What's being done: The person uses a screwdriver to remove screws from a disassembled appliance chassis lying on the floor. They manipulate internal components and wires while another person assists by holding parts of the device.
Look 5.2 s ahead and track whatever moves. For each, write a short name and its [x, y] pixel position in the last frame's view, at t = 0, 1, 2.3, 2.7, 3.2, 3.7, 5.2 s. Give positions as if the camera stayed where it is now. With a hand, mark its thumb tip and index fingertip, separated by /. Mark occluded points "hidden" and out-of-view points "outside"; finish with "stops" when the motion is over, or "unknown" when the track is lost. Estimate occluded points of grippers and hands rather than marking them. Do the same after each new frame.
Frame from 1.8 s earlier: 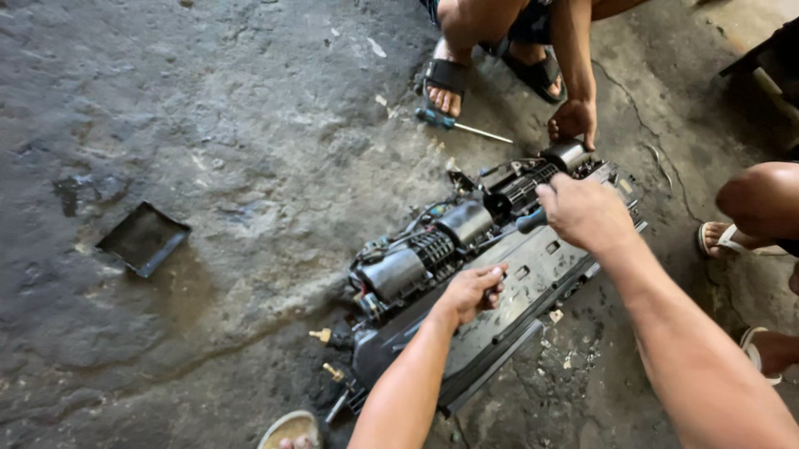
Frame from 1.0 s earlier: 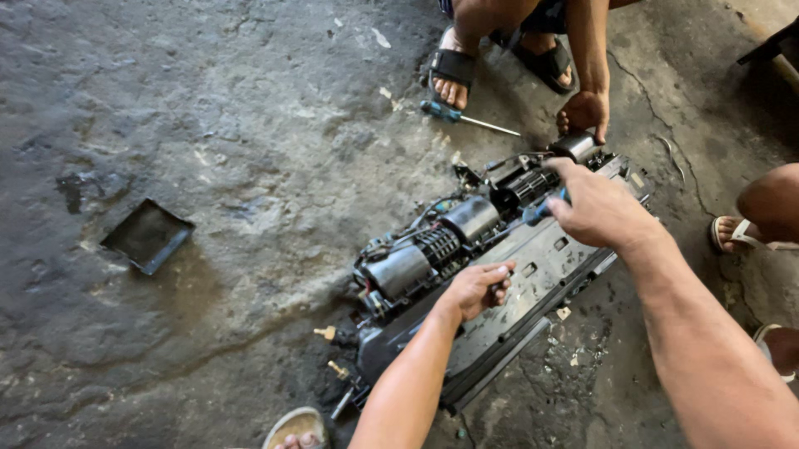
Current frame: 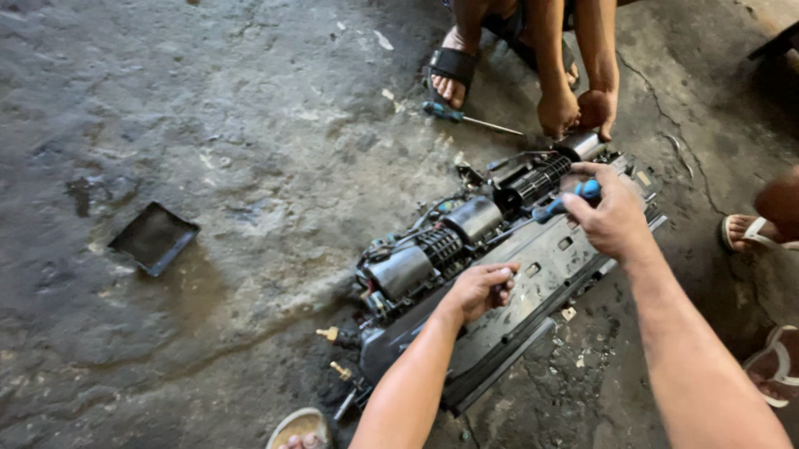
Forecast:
blue and black screwdriver: [547, 211] [541, 214] [571, 286] [577, 292] [586, 300] [556, 317] [502, 267]
left hand: [515, 265]/[526, 262] [481, 253]/[484, 243] [443, 224]/[457, 233] [464, 241]/[471, 250] [474, 247]/[483, 248] [499, 290]/[519, 299] [528, 305]/[496, 283]
right hand: [565, 195]/[576, 177] [552, 196]/[569, 183] [626, 301]/[619, 288] [636, 298]/[624, 293] [643, 299]/[614, 301] [599, 328]/[594, 310] [507, 274]/[513, 246]

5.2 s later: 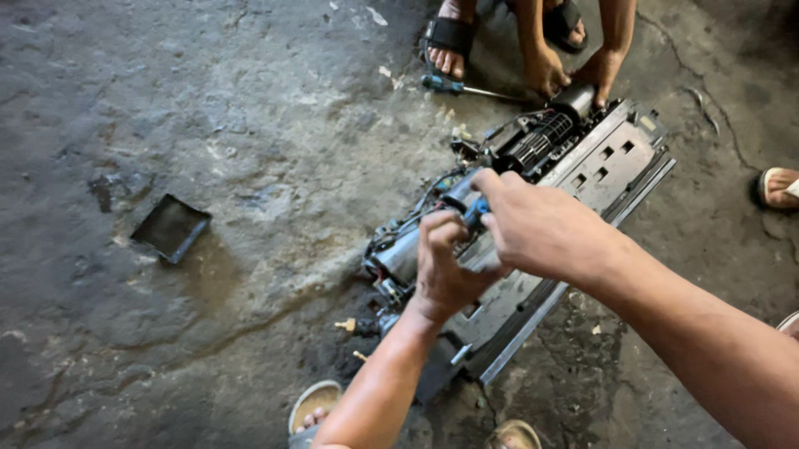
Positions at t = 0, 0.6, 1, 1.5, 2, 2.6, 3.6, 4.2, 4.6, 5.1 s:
blue and black screwdriver: [474, 215] [479, 229] [476, 237] [481, 236] [471, 254] [497, 239] [684, 176] [547, 236] [576, 247] [584, 240]
curved black plastic cover: [171, 228] [171, 228] [171, 228] [171, 228] [171, 228] [171, 228] [202, 232] [167, 236] [338, 146] [392, 119]
left hand: [504, 251]/[467, 229] [492, 257]/[481, 192] [493, 261]/[465, 176] [485, 251]/[479, 184] [461, 226]/[467, 194] [445, 186]/[446, 180] [269, 215]/[251, 204] [205, 224]/[141, 176] [324, 115]/[313, 82] [504, 133]/[513, 121]
right hand: [479, 220]/[485, 193] [475, 237]/[500, 212] [481, 243]/[476, 215] [468, 249]/[479, 220] [485, 269]/[489, 248] [484, 250]/[486, 212] [715, 106]/[701, 112] [528, 234]/[538, 251] [529, 206]/[539, 233] [536, 201]/[546, 231]

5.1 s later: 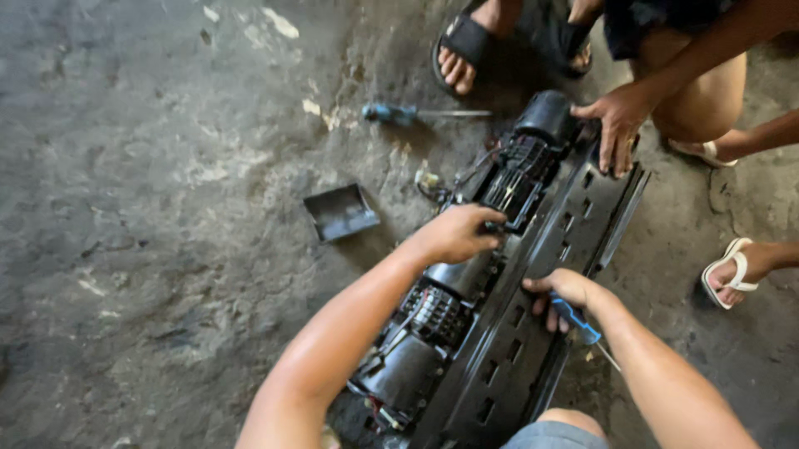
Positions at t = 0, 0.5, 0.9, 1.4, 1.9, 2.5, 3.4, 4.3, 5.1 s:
left hand: [493, 243]/[497, 217] [457, 187]/[470, 189] [517, 199]/[505, 222] [529, 201]/[519, 236] [506, 219]/[514, 227] [511, 215]/[497, 209] [497, 236]/[493, 226] [497, 227]/[491, 220] [490, 237]/[489, 232]

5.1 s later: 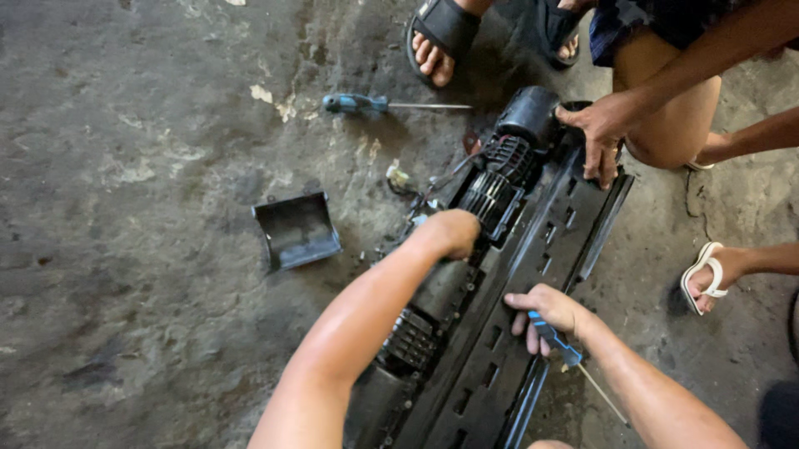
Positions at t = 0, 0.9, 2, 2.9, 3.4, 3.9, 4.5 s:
blue and black screwdriver: [568, 353] [567, 352] [568, 350] [570, 350] [546, 362] hidden hidden
left hand: [465, 251]/[464, 245] [476, 268]/[462, 243] [488, 260]/[472, 245] [477, 260]/[466, 251] [478, 269]/[471, 271] [452, 290]/[460, 297] [447, 283]/[444, 267]
right hand: [508, 297]/[519, 333] [508, 296]/[520, 332] [509, 296]/[521, 333] [507, 301]/[518, 336] [499, 311]/[507, 341] outside outside

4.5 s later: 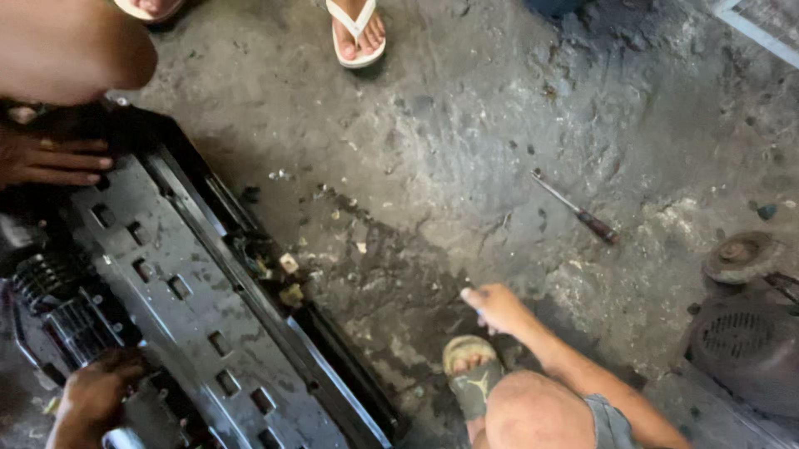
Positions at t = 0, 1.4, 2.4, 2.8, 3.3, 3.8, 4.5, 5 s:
blue and black screwdriver: hidden [590, 154] outside outside outside [57, 366] outside outside
left hand: [151, 356]/[150, 339] [126, 361]/[102, 354] outside outside outside outside [4, 448]/outside outside
right hand: [468, 291]/[475, 305] [529, 167]/[532, 169] outside unknown

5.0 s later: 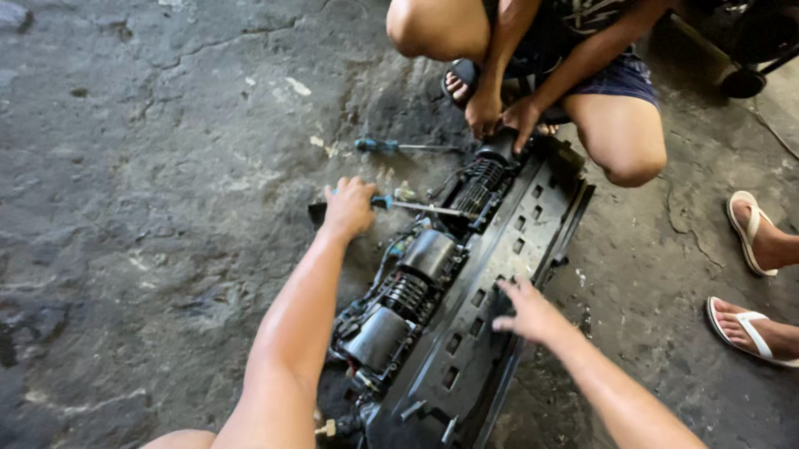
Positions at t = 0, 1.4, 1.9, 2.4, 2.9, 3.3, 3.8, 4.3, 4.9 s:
blue and black screwdriver: [387, 202] [391, 198] [389, 199] [389, 194] [394, 184] [389, 177] [389, 181] [390, 178] [396, 176]
left hand: [374, 207]/[383, 192] [382, 191]/[387, 191] [378, 196]/[386, 191] [381, 189]/[387, 186] [383, 174]/[387, 170] [386, 157]/[379, 143] [359, 151]/[354, 147] [362, 155]/[358, 148] [368, 160]/[366, 154]
right hand: [496, 322]/[503, 278] [493, 328]/[497, 277] [494, 326]/[498, 279] [496, 324]/[499, 276] [495, 322]/[500, 275] [494, 322]/[498, 272] [487, 269]/[508, 258] [482, 240]/[505, 227] [481, 240]/[504, 226]

